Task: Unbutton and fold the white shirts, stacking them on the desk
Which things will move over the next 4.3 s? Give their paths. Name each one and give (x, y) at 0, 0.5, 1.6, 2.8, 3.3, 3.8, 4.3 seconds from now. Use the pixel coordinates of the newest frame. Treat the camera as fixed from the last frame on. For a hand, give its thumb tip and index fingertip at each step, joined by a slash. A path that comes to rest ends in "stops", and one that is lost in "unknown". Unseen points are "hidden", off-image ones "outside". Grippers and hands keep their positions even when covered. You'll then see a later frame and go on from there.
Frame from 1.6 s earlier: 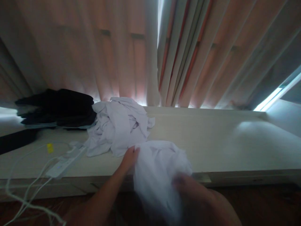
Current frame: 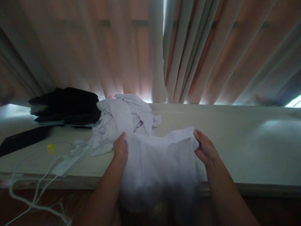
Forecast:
white button-up shirt: (160, 169) (155, 162) (156, 159) (158, 159) stops
left hand: (127, 132)/(131, 134) (143, 129)/(144, 131) (156, 135)/(156, 135) (158, 136)/(158, 139) stops
right hand: (192, 134)/(192, 133) (161, 137)/(165, 134) (159, 138)/(156, 134) (159, 138)/(159, 137) (160, 138)/(160, 140) stops

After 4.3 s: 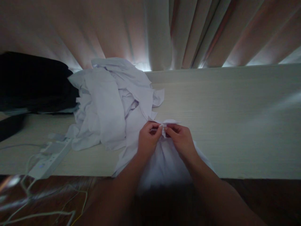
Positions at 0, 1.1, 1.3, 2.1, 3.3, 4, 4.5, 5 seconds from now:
left hand: (162, 126)/(163, 128) (163, 129)/(163, 130) (162, 129)/(162, 130) (163, 132)/(161, 131) (158, 132)/(157, 137) unknown
right hand: (165, 128)/(162, 129) (165, 129)/(162, 131) (164, 129)/(161, 132) (165, 131)/(166, 134) (160, 133)/(159, 132) (159, 132)/(158, 131) (159, 133)/(158, 132) (158, 132)/(161, 135)

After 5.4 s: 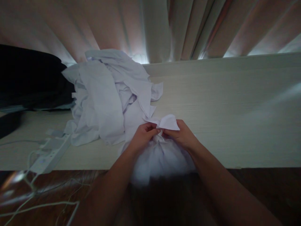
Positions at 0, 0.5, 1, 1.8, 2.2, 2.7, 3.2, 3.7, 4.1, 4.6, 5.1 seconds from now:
white button-up shirt: (161, 156) (163, 155) (163, 155) (163, 155) (165, 153) (162, 150) (166, 147) (163, 147) stops
left hand: (161, 131)/(161, 132) (162, 126)/(163, 128) (162, 126)/(162, 127) (157, 123)/(160, 128) (163, 137)/(164, 139) (150, 119)/(149, 122) (166, 121)/(162, 123) (158, 125)/(155, 126) (159, 126)/(158, 127) (158, 126)/(157, 130) (159, 128)/(161, 131)
right hand: (161, 131)/(163, 131) (163, 128)/(164, 131) (164, 124)/(164, 128) (167, 123)/(169, 130) (177, 113)/(177, 116) (173, 141)/(178, 142) (163, 124)/(163, 118) (162, 125)/(161, 121) (161, 126)/(160, 122) (163, 127)/(160, 123) (161, 128)/(160, 127)

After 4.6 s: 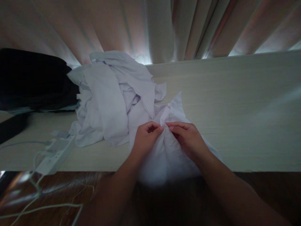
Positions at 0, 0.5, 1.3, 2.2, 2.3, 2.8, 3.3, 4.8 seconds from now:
left hand: (163, 127)/(162, 131) (164, 129)/(166, 132) (161, 129)/(165, 138) (170, 136)/(167, 142) (169, 137)/(167, 142) (169, 139)/(166, 146) (169, 134)/(168, 142) (164, 127)/(166, 133)
right hand: (169, 127)/(165, 124) (166, 129)/(165, 128) (162, 130)/(161, 130) (171, 133)/(169, 131) (171, 134)/(169, 132) (172, 133)/(170, 133) (172, 132)/(172, 131) (168, 131)/(173, 139)

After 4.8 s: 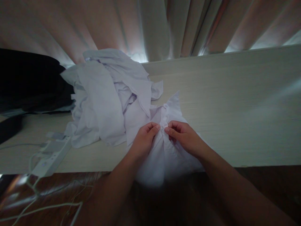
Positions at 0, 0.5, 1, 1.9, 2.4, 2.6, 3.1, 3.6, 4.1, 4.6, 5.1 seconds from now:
white button-up shirt: (166, 149) (167, 149) (171, 144) stops
left hand: (160, 126)/(162, 131) (161, 139)/(158, 145) (157, 120)/(158, 126) (157, 123)/(156, 127) (161, 125)/(160, 127) (158, 124)/(160, 127) (159, 126)/(160, 131) (161, 127)/(163, 131) (159, 129)/(164, 133) (161, 128)/(162, 133) (163, 128)/(164, 132)
right hand: (164, 129)/(169, 137) (174, 125)/(177, 131) (185, 104)/(185, 110) (184, 128)/(185, 132) (166, 127)/(164, 125) (166, 128)/(163, 126) (164, 130)/(162, 127) (164, 130)/(162, 127) (163, 131)/(161, 129) (163, 131)/(162, 127) (165, 130)/(163, 130)

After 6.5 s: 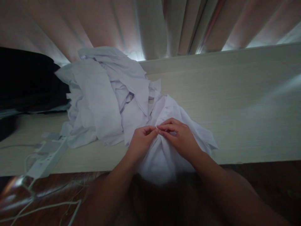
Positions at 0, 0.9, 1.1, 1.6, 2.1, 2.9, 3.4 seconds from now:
left hand: (160, 129)/(163, 131) (163, 135)/(164, 134) (162, 137)/(165, 134) (160, 136)/(164, 135) (161, 135)/(165, 139) stops
right hand: (159, 131)/(155, 130) (164, 131)/(161, 130) (163, 132)/(161, 131) (161, 132)/(159, 132) (161, 131)/(160, 131) (165, 132)/(165, 133) (164, 132)/(165, 130)

